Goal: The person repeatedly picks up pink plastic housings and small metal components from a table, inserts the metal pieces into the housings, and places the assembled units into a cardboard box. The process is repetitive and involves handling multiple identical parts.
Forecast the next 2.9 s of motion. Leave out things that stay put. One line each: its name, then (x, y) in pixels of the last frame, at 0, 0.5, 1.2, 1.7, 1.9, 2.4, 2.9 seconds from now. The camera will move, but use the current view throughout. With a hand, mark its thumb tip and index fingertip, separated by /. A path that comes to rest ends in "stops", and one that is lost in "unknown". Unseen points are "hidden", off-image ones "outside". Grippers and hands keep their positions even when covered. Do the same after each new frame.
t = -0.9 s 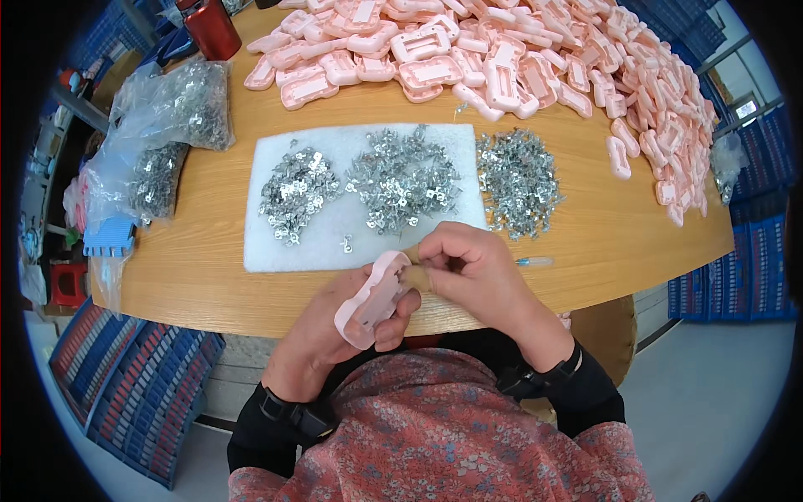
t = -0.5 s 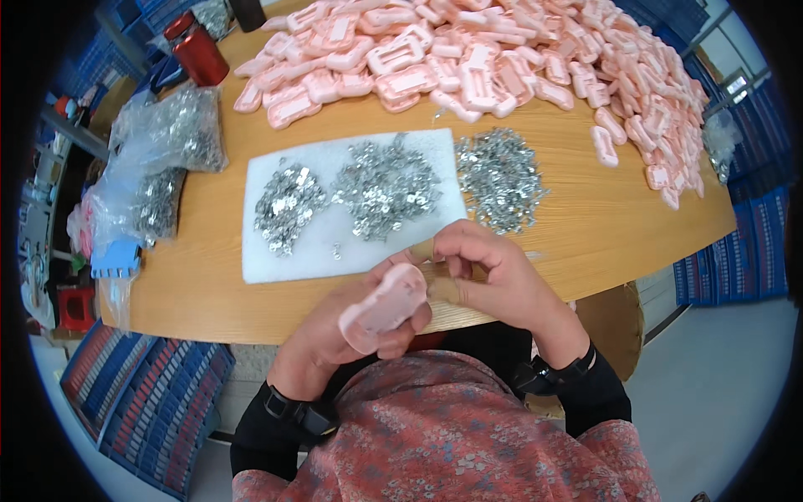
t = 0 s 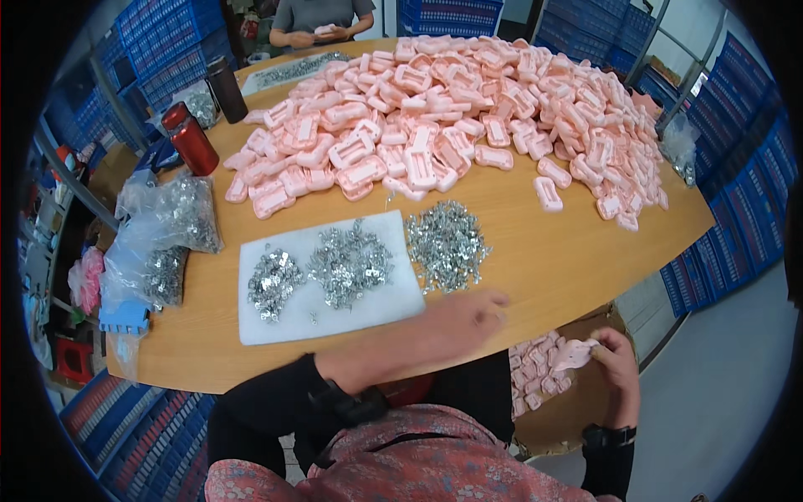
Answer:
pink plastic housing: (361, 173) (373, 167) (322, 255) (345, 285) (355, 295) (357, 349) (347, 340)
left hand: (496, 321)/(501, 298) (370, 180)/(363, 170) (308, 260)/(323, 263) (334, 289)/(350, 287) (346, 300)/(359, 293) (353, 321)/(391, 320) (358, 323)/(384, 314)
right hand: (591, 349)/(590, 340) (579, 336)/(582, 325) (405, 195)/(403, 192) (386, 250)/(381, 244) (380, 275)/(372, 264) (436, 266)/(433, 255) (417, 278)/(418, 271)

